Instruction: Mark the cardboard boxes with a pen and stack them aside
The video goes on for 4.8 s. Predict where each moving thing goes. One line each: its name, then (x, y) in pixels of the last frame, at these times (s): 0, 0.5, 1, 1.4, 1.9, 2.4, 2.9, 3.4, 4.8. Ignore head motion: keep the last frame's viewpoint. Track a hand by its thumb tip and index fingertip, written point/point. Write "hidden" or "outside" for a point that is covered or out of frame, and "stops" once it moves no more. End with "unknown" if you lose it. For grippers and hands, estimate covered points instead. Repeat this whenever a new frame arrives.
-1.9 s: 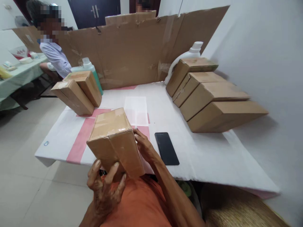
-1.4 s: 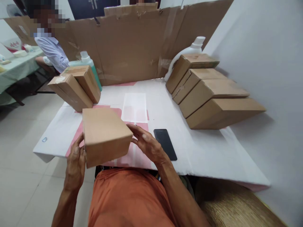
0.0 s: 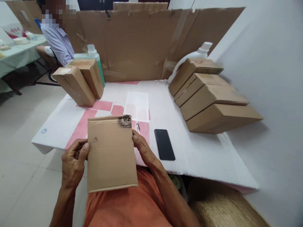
plain cardboard box with scorched corner: (112, 153) (114, 159) (119, 160) (123, 160) (122, 161) (121, 162) (120, 160) (116, 158) (119, 160)
ballpoint pen: (138, 127) (138, 127) (138, 127) (138, 127) (138, 127) (138, 127) (138, 127) (139, 131) (169, 142)
left hand: (90, 142)/(90, 144) (93, 148)/(88, 126) (112, 142)/(103, 127) (117, 138)/(113, 133) (125, 146)/(113, 136) (120, 142)/(113, 134) (114, 140)/(110, 134) (106, 142)/(104, 135) (120, 140)/(113, 132)
right hand: (131, 135)/(122, 129) (131, 133)/(120, 132) (135, 152)/(131, 131) (133, 139)/(134, 123) (127, 142)/(127, 123) (119, 145)/(122, 127) (134, 145)/(140, 134) (133, 145)/(134, 136) (156, 143)/(150, 142)

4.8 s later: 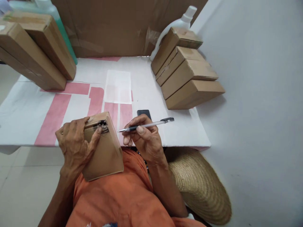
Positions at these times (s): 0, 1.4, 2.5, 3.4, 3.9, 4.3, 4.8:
plain cardboard box with scorched corner: (100, 148) (100, 149) (98, 147) (94, 150) (104, 149) (103, 151) (94, 159)
ballpoint pen: (147, 125) hidden (128, 120) (122, 118) stops
black smartphone: (144, 115) (144, 115) (144, 115) (144, 115) (142, 125) (127, 134) hidden
left hand: (99, 127)/(91, 119) (107, 133)/(92, 119) (90, 135)/(84, 125) (75, 139)/(74, 127) (109, 130)/(100, 117) (110, 132)/(100, 117) (102, 132)/(100, 118)
right hand: (135, 126)/(130, 125) (113, 129)/(112, 132) (129, 129)/(130, 127) (128, 128)/(133, 122) (139, 128)/(142, 125) (131, 144)/(119, 140) (124, 131)/(108, 141)

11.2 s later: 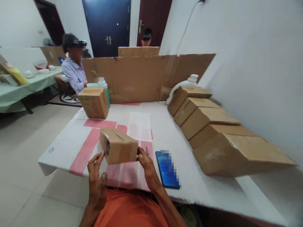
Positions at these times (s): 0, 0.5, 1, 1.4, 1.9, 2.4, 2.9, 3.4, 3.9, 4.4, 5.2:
narrow cardboard box with white label: (118, 146) (128, 165) (131, 161) (139, 183) (138, 181) (138, 174) (128, 160) (141, 161) (145, 171) (142, 176) (125, 173)
ballpoint pen: (147, 152) (147, 152) (147, 152) (147, 152) (147, 152) (147, 152) (147, 152) (165, 153) (176, 165) (185, 159) (147, 152)
left hand: (103, 173)/(103, 153) (108, 172)/(109, 147) (127, 190)/(125, 168) (126, 181)/(118, 150) (134, 154)/(130, 137) (133, 149)/(131, 137) (124, 144)/(121, 134) (139, 156)/(138, 136) (146, 164)/(144, 141) (142, 164)/(138, 141) (124, 148)/(118, 135)
right hand: (139, 153)/(131, 144) (151, 155)/(142, 140) (146, 177)/(146, 137) (157, 156)/(141, 144) (146, 162)/(136, 146) (130, 148)/(134, 136) (157, 161)/(158, 159) (158, 156)/(161, 160) (154, 162)/(151, 155) (163, 152)/(160, 150) (145, 160)/(149, 159)

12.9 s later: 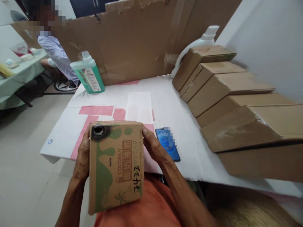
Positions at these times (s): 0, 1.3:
cardboard box with green coconut print: (116, 166) (125, 179)
right hand: (141, 127)/(129, 123) (108, 144)/(119, 138)

